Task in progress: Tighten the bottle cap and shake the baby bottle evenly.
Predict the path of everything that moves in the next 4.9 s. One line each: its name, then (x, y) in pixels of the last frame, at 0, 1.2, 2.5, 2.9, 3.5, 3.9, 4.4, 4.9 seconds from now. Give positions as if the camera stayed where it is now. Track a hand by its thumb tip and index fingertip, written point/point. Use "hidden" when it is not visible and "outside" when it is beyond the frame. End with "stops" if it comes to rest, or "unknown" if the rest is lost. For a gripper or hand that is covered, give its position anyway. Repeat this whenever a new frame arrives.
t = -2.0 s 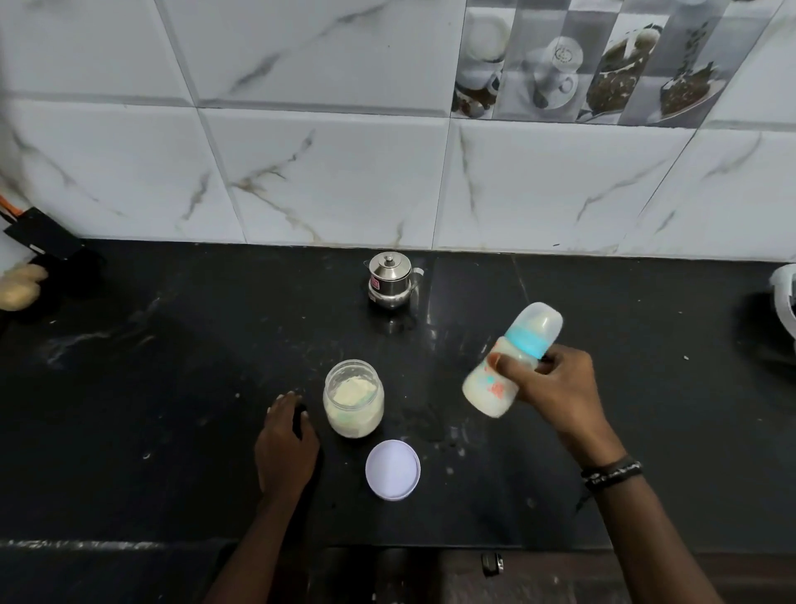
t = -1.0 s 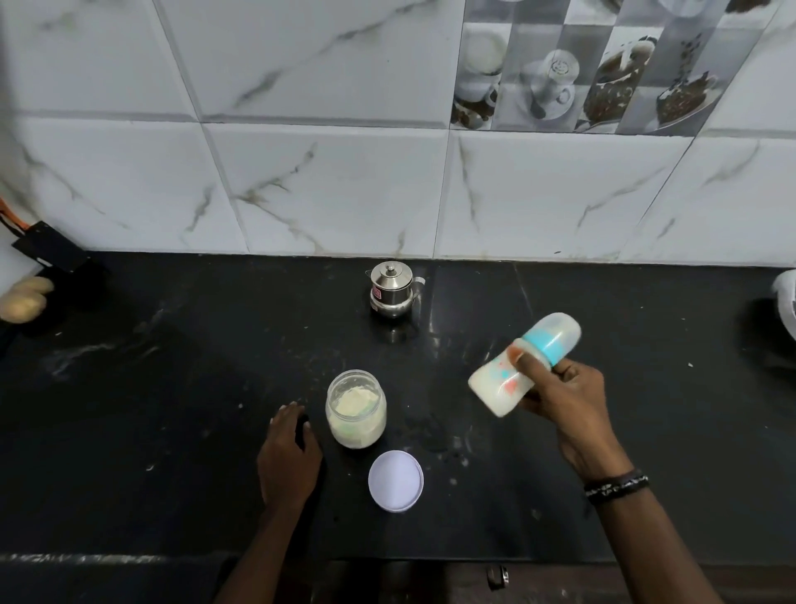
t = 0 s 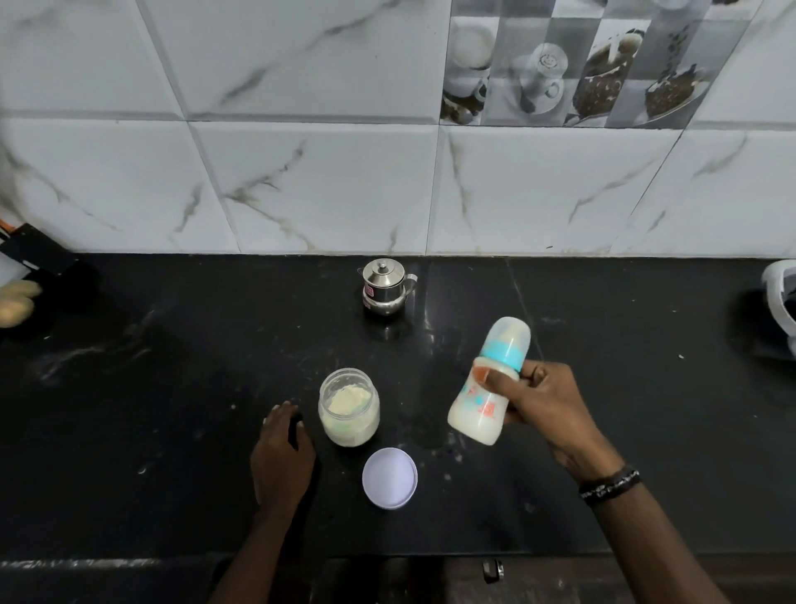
baby bottle with blue collar: (490, 381) (519, 360) (493, 371) (485, 380) (493, 381) (474, 395) (478, 396) (482, 398)
right hand: (481, 370)/(481, 371) (505, 350)/(506, 357) (472, 378)/(488, 362) (462, 397)/(477, 375) (470, 390)/(490, 374) (460, 408)/(472, 391) stops

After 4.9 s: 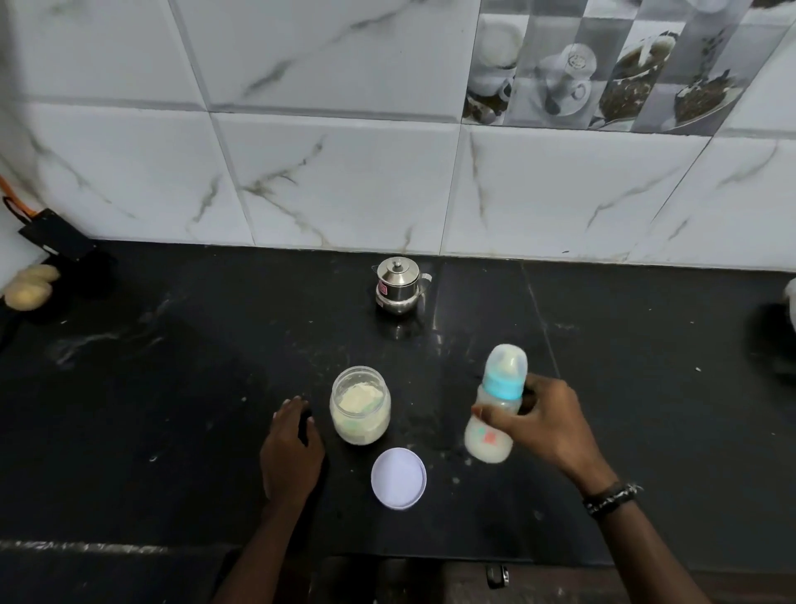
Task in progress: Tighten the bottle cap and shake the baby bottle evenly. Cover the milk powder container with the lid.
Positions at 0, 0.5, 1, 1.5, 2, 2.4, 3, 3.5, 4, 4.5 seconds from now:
baby bottle with blue collar: (498, 403) (459, 332) (432, 297) (426, 304) stops
round lavender jar lid: (398, 478) (398, 478) (398, 478) (398, 478) (398, 478) (397, 477) (416, 446) (372, 367) (355, 392) (353, 386)
left hand: (309, 427)/(305, 406) (308, 426)/(305, 405) (307, 423)/(307, 405) (308, 422)/(306, 403) (306, 420)/(305, 402) (326, 411)/(310, 384) (389, 429)/(346, 382) (389, 431)/(348, 379) (387, 432)/(336, 386) (387, 430)/(347, 397)
right hand: (478, 410)/(491, 395) (444, 342)/(461, 322) (418, 305)/(438, 287) (414, 318)/(434, 297) (429, 348)/(460, 322) (384, 477)/(405, 442) (397, 467)/(414, 409) (354, 386)/(384, 364) (358, 416)/(322, 363) (320, 406)/(364, 378)

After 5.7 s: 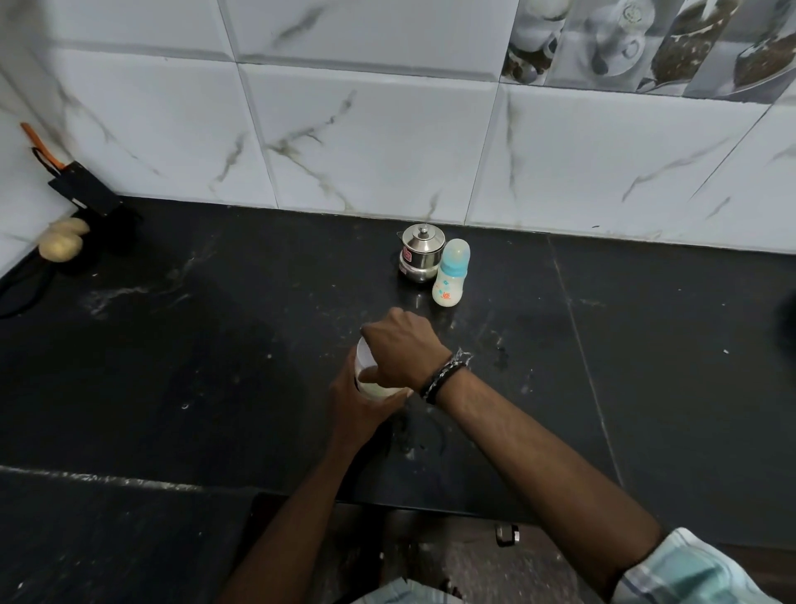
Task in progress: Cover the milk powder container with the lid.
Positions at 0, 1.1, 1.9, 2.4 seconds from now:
glass jar of milk powder: (379, 371) (383, 370) (391, 288) (393, 283)
round lavender jar lid: (377, 354) (384, 350) (391, 272) (393, 266)
left hand: (410, 395)/(366, 345) (405, 401)/(358, 349) (411, 315)/(374, 274) (413, 310)/(378, 268)
right hand: (362, 368)/(371, 336) (426, 391)/(429, 393) (431, 407)/(431, 408) (423, 409)/(432, 414)

